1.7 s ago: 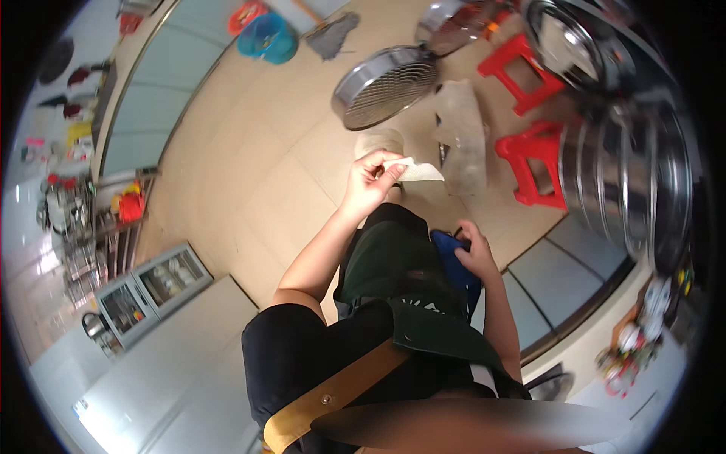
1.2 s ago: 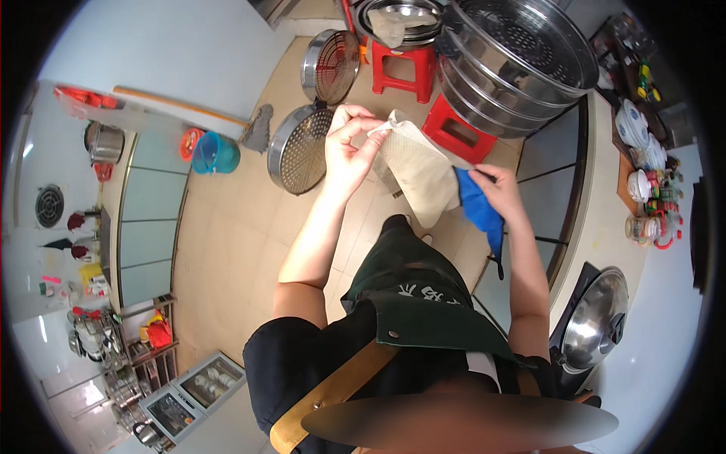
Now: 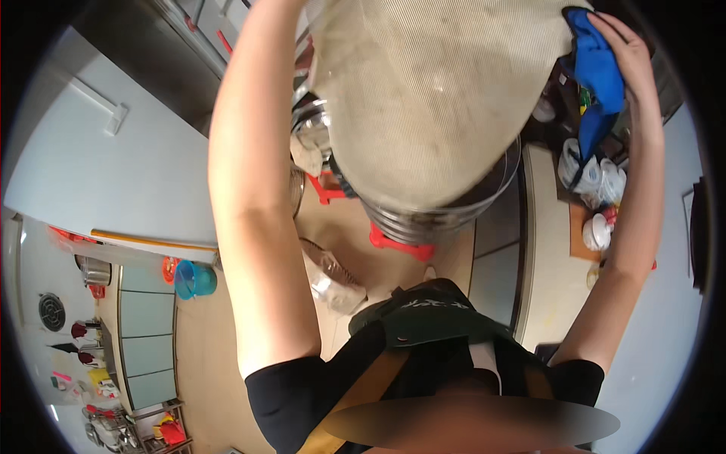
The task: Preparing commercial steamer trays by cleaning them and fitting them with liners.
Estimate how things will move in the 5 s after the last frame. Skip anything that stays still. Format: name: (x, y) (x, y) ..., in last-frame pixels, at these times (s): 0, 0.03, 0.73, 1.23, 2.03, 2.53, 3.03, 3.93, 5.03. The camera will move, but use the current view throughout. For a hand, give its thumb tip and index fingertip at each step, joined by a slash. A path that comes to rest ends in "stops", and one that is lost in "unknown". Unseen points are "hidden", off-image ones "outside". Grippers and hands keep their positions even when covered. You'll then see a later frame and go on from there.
beige mesh steamer liner: (429, 91) (418, 72) (433, 155) (425, 171) (417, 178) (418, 166) (411, 170) (420, 155) (416, 160)
blue and gray cleaning cloth: (597, 77) (596, 66) (509, 238) (489, 252) (482, 241) (482, 241) (487, 235) (488, 229) (482, 240)
left hand: outside outside (374, 158)/(378, 149) (363, 121)/(357, 117) (391, 99)/(390, 99) (400, 117)/(405, 107) (334, 148)/(328, 141) (421, 225)/(420, 225) (404, 214)/(405, 215)
right hand: (593, 28)/(588, 22) (593, 15)/(587, 9) (499, 218)/(495, 206) (490, 242)/(500, 211) (477, 238)/(486, 207) (478, 238)/(487, 206) (483, 234)/(487, 203) (479, 232)/(484, 199) (480, 224)/(491, 195)

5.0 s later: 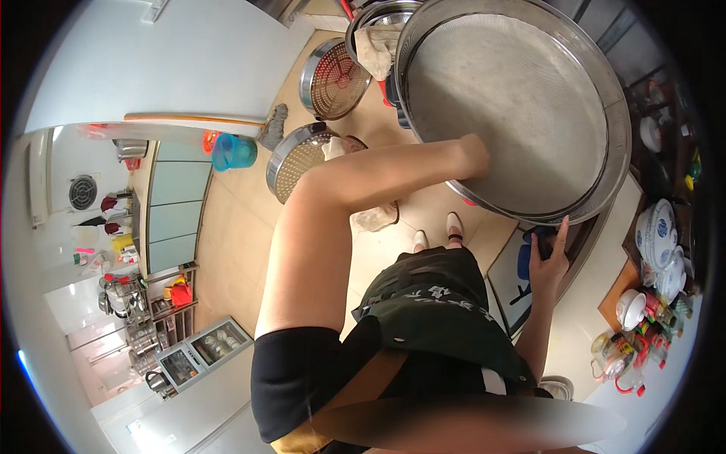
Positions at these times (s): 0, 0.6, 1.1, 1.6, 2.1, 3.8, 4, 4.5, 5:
blue and gray cleaning cloth: (531, 254) (492, 258) (451, 248) (406, 297) (361, 226) hidden (191, 161) (195, 182) (183, 191)
perforated steel steamer tray: (304, 162) (304, 162) (304, 162) (292, 170) (240, 196) (104, 238) (109, 236) stops
left hand: (467, 167)/(467, 168) (487, 179)/(475, 173) (293, 203)/(274, 190) (303, 184)/(289, 163) (259, 201)/(240, 188) (112, 255)/(114, 255) (122, 255)/(128, 255) stops
right hand: (539, 235)/(569, 215) (494, 256)/(508, 225) (445, 243)/(451, 228) (401, 297)/(415, 288) (358, 222)/(364, 211) (195, 156)/(198, 150) (186, 164)/(188, 159) (191, 182)/(193, 176) (180, 190)/(181, 185)

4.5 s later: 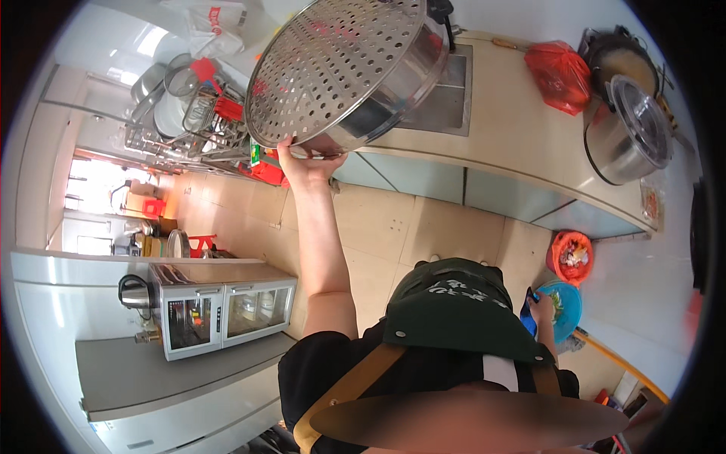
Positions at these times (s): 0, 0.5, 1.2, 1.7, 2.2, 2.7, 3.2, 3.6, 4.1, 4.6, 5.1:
blue and gray cleaning cloth: (529, 316) (519, 300) (515, 148) (568, 26) (505, 47) (501, 87) (355, 71) (338, 136) (419, 143) (461, 58) (437, 124)
perforated steel steamer tray: (346, 74) (363, 87) (372, 112) (423, 61) (383, 81) (384, 83) (385, 76) (377, 69) (364, 74) (363, 75) (355, 77)
left hand: (291, 136)/(311, 135) (296, 138)/(317, 144) (283, 154)/(312, 157) (338, 120)/(299, 107) (272, 108)/(262, 94) (285, 93)/(285, 66) (293, 71)/(291, 46) (294, 57)/(296, 31) (274, 69)/(273, 59) (271, 70)/(269, 64) (272, 62)/(269, 59)
right hand: (529, 300)/(537, 292) (519, 284)/(527, 276) (477, 145)/(468, 108) outside (491, 29)/(480, 7) (513, 52)/(534, 47) (370, 38)/(385, 23) (333, 130)/(324, 123) (421, 149)/(418, 145) (457, 60)/(457, 50) (421, 134)/(437, 122)

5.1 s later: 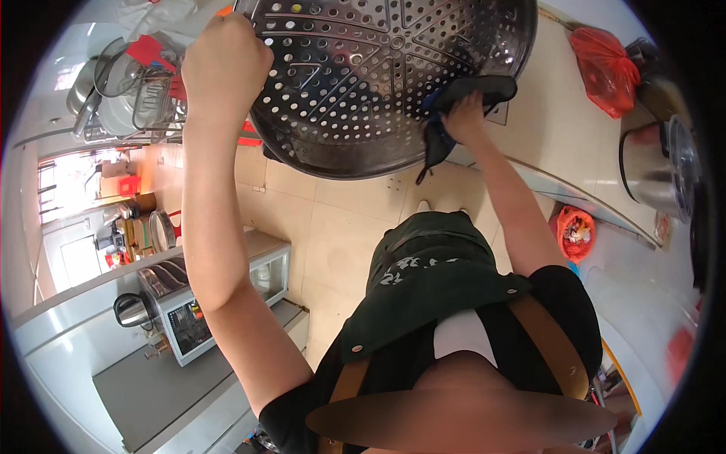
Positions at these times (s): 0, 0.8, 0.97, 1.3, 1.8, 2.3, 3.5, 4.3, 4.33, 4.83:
blue and gray cleaning cloth: (463, 102) (478, 44) (503, 23) (505, 76) (454, 141) (396, 161) (427, 136) (337, 157) (325, 158) (461, 140)
perforated steel steamer tray: (391, 66) (385, 71) (389, 70) (397, 74) (414, 91) (417, 98) (421, 102) (426, 100) (425, 100) (438, 102)
left hand: (244, 39)/(237, 35) (242, 43)/(233, 40) (246, 42)/(236, 37) (257, 38)/(245, 33) (257, 25)/(259, 22) (255, 42)/(257, 34) (257, 63)/(259, 36) (255, 51)/(261, 27) (255, 52)/(260, 28) (276, 56)/(273, 36)
right hand: (443, 113)/(462, 98) (486, 60)/(487, 50) (506, 44)/(504, 32) (505, 96)/(506, 89) (453, 160)/(457, 143) (393, 178)/(406, 151) (444, 142)/(441, 127) (339, 176)/(340, 163) (334, 179)/(334, 166) (464, 152)/(463, 140)

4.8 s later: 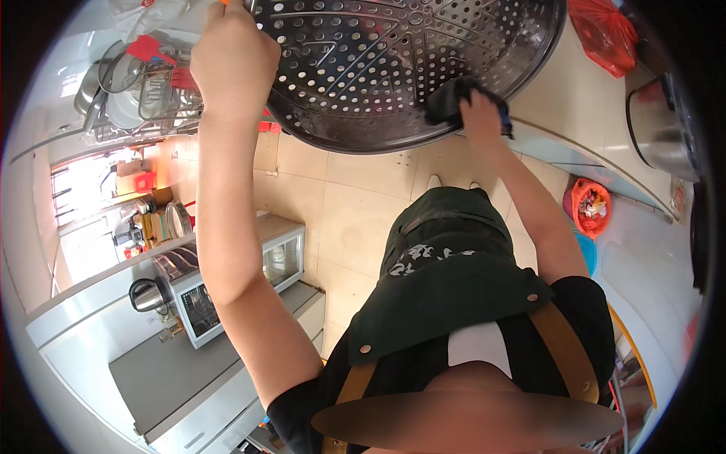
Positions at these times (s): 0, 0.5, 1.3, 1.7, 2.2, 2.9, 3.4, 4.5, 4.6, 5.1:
blue and gray cleaning cloth: (459, 102) (423, 122) outside (493, 66) (415, 124) (559, 389) (508, 382) (488, 316) (472, 340) outside
perforated steel steamer tray: (408, 48) (411, 42) (396, 30) (395, 33) (385, 28) (581, 367) (563, 402) (579, 394) (568, 404) outside
left hand: (247, 28)/(244, 12) (250, 29)/(246, 11) (248, 40)/(245, 20) (261, 30)/(249, 11) (259, 59)/(243, 14) (507, 427)/outside (585, 413)/(610, 451) (638, 332)/(656, 356) (622, 357)/(639, 377) (590, 431)/(613, 429)
right hand: (464, 115)/(462, 102) (446, 129)/(444, 122) outside (481, 78)/(486, 68) (405, 140)/(413, 128) (558, 387)/(555, 403) (510, 387)/(502, 382) (485, 329)/(478, 331) (467, 353)/(464, 354) outside

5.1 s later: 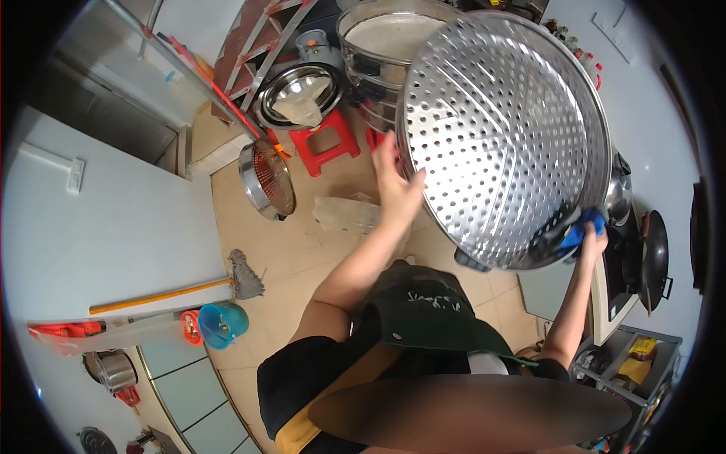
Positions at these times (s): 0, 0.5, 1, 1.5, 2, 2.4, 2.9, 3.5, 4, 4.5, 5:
blue and gray cleaning cloth: (576, 232) (592, 41) (527, 74) (505, 40) (484, 26) (481, 32) (505, 95) (460, 216) (353, 221) (272, 210) (278, 179)
perforated steel steamer tray: (505, 142) (493, 54) (441, 7) (418, 19) (404, 34) stops
perforated steel steamer tray: (267, 178) (267, 178) (267, 178) (267, 178) (267, 178) (267, 178) (267, 178) (267, 178) (267, 178) (267, 178) (278, 190)
left hand: (423, 172)/(392, 135) (425, 128)/(425, 115) (456, 63)/(443, 66) (420, 51)/(392, 70) (432, 47)/(406, 66) (434, 64)/(411, 79) (417, 212)/(415, 217) (371, 323)/(373, 323) (330, 338)/(332, 338) (300, 340)/(304, 342) (312, 353)/(319, 357)
right hand: (588, 222)/(590, 219) (593, 35)/(601, 36) (526, 48)/(526, 52) (498, 31)/(498, 33) (475, 17)/(473, 17) (469, 23)/(468, 22) (483, 77)/(484, 82) (451, 208)/(452, 201) (350, 214)/(339, 206) (265, 208)/(267, 200) (279, 197)/(279, 196)

